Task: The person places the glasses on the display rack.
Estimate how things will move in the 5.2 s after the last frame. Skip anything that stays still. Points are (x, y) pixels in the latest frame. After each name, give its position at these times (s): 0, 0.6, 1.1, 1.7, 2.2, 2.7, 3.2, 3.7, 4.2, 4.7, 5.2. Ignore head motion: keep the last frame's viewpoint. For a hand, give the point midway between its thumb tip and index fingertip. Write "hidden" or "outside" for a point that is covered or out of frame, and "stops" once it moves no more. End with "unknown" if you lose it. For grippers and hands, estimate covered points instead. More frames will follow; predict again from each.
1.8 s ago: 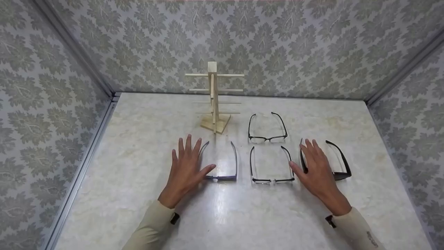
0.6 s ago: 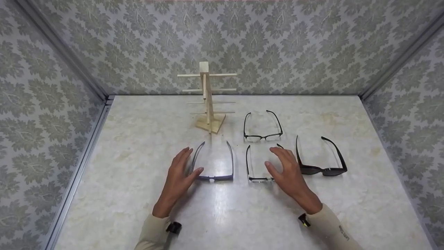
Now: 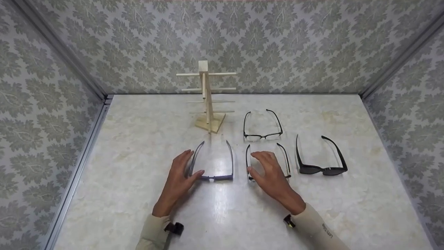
purple-framed sunglasses: (212, 177) (212, 177) (212, 177) (212, 177) (211, 176) (213, 171) (213, 169) (214, 163) (212, 159) stops
left hand: (195, 160) (195, 163) (194, 165) (194, 168) (193, 166) (194, 162) (192, 158) (192, 153) (191, 149) stops
right hand: (245, 160) (233, 166) (229, 167) (226, 170) (225, 169) (227, 162) (229, 159) (229, 153) (228, 149) (229, 146) (229, 145)

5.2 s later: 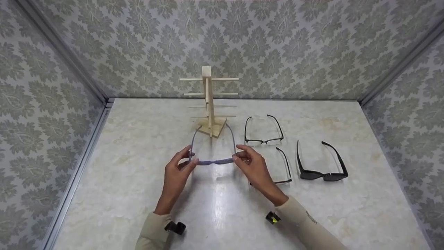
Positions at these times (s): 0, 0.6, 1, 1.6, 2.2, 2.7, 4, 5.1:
purple-framed sunglasses: (213, 161) (212, 160) (212, 158) (212, 152) (212, 145) (213, 139) (210, 132) (210, 132)
left hand: (192, 151) (190, 150) (191, 147) (190, 142) (191, 135) (191, 130) (191, 124) (180, 135)
right hand: (230, 150) (228, 149) (228, 148) (228, 143) (228, 137) (228, 131) (225, 125) (248, 132)

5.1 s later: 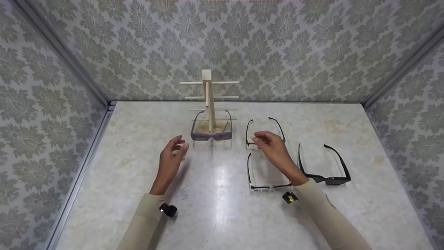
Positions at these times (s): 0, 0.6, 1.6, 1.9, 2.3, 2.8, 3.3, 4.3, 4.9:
left hand: (181, 138) (185, 150) (217, 167) (227, 171) (237, 176) (246, 178) (250, 179) (249, 180) (245, 179)
right hand: (249, 135) (268, 144) (288, 169) (286, 174) (286, 175) (285, 178) (286, 178) (283, 179) (282, 180)

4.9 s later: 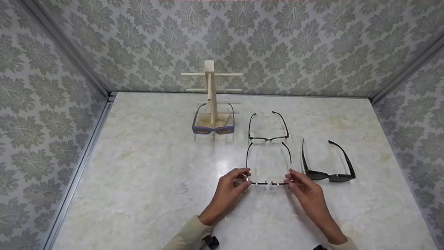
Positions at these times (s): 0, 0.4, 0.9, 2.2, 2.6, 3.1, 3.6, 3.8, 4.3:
thin black-framed eyeglasses: (268, 183) (266, 181) (258, 178) (236, 171) (230, 166) (224, 158) (221, 150) (221, 146) (219, 135)
left hand: (247, 174) (245, 173) (237, 171) (214, 163) (208, 159) (202, 151) (198, 142) (197, 138) (196, 127)
right hand: (285, 176) (282, 174) (274, 170) (254, 162) (247, 156) (241, 148) (238, 140) (238, 136) (235, 126)

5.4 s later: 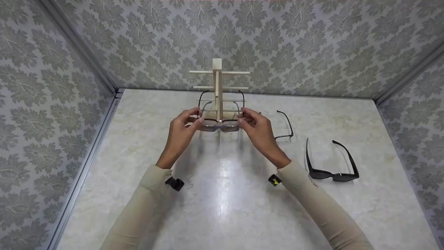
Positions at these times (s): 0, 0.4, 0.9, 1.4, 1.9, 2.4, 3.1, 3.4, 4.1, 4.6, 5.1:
left hand: (199, 112) (198, 109) (198, 109) (198, 109) (192, 115) (192, 128) (207, 140) (213, 144) (229, 148) (242, 151) (253, 154)
right hand: (235, 113) (235, 110) (233, 110) (233, 111) (240, 117) (255, 129) (275, 138) (285, 141) (315, 145) (343, 150) (349, 159)

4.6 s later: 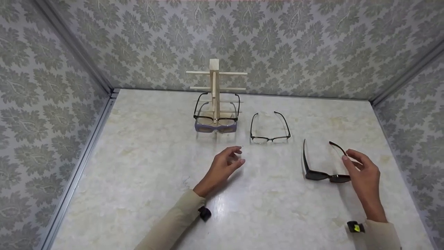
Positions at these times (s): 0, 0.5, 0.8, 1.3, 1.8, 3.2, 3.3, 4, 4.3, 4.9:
thick black sunglasses: (330, 176) (330, 176) (330, 176) (330, 176) (330, 176) (326, 176) (325, 176) (323, 176) (322, 176) (319, 175)
left hand: (239, 152) (250, 156) (259, 158) (271, 161) (280, 163) (293, 168) (293, 167) (294, 168) (294, 167) (292, 163)
right hand: (340, 152) (345, 160) (343, 161) (342, 162) (342, 165) (339, 169) stops

